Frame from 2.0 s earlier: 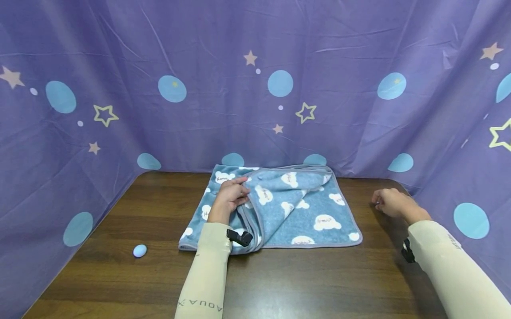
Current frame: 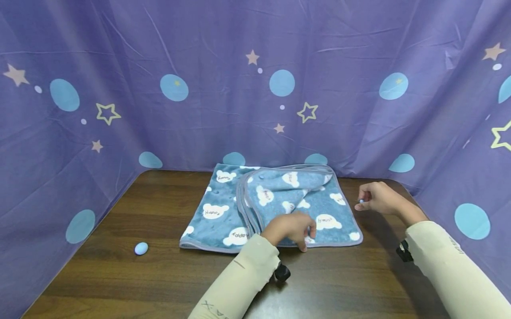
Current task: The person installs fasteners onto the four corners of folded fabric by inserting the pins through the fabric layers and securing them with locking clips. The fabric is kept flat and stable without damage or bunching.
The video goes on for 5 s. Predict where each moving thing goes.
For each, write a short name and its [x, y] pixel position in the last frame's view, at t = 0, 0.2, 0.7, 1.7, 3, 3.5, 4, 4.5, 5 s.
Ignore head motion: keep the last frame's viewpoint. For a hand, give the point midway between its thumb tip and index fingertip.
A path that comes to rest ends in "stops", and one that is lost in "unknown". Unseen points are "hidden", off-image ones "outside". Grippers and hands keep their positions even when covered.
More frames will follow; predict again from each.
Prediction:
blue bear-print folded blanket: [273, 206] [273, 206] [273, 206] [267, 206] [260, 205] stops
left hand: [302, 245] [302, 243] [302, 236] [309, 206] [317, 177] [318, 179] [315, 181] [266, 189] [193, 216]
right hand: [353, 206] [352, 206] [351, 208] [344, 197] [322, 191] [320, 187] [319, 180] [320, 185] [321, 186]

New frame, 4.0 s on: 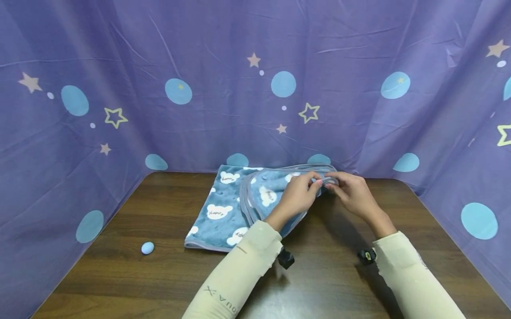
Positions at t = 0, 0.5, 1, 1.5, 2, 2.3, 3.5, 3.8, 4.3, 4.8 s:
small round light-blue fastener: [148, 248] [148, 248] [148, 248] [148, 248] [146, 246] [152, 225] [293, 175] [310, 174] [313, 176] [318, 177]
left hand: [317, 181] [268, 189] [197, 216] [157, 241] [145, 250] [156, 226] [289, 171] [305, 170] [309, 171] [313, 174]

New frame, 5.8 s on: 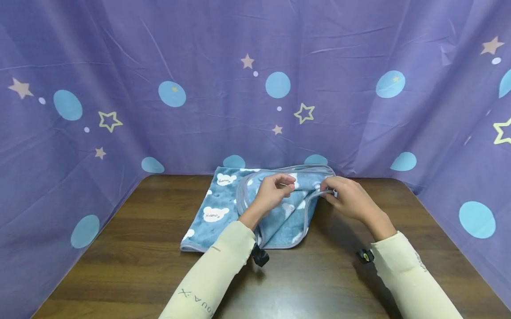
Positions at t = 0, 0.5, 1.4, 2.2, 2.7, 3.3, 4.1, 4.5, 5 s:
blue bear-print folded blanket: [256, 207] [260, 207] [269, 210] stops
small round light-blue fastener: [320, 188] [326, 196] hidden [344, 231] stops
left hand: [289, 184] [250, 191] [210, 199] [199, 209] stops
right hand: [319, 194] [328, 202] [350, 226] [351, 241] [332, 226] [289, 185] [246, 181] [241, 182] [238, 183]

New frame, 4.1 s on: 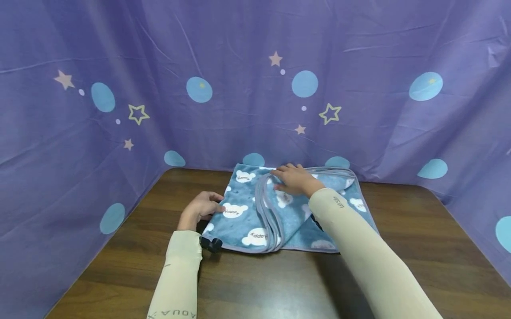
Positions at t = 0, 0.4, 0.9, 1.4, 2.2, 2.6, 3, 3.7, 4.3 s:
right hand: [266, 180] [261, 181] [257, 182] [258, 185] [271, 172] [295, 169] [324, 181] [364, 221] [373, 251]

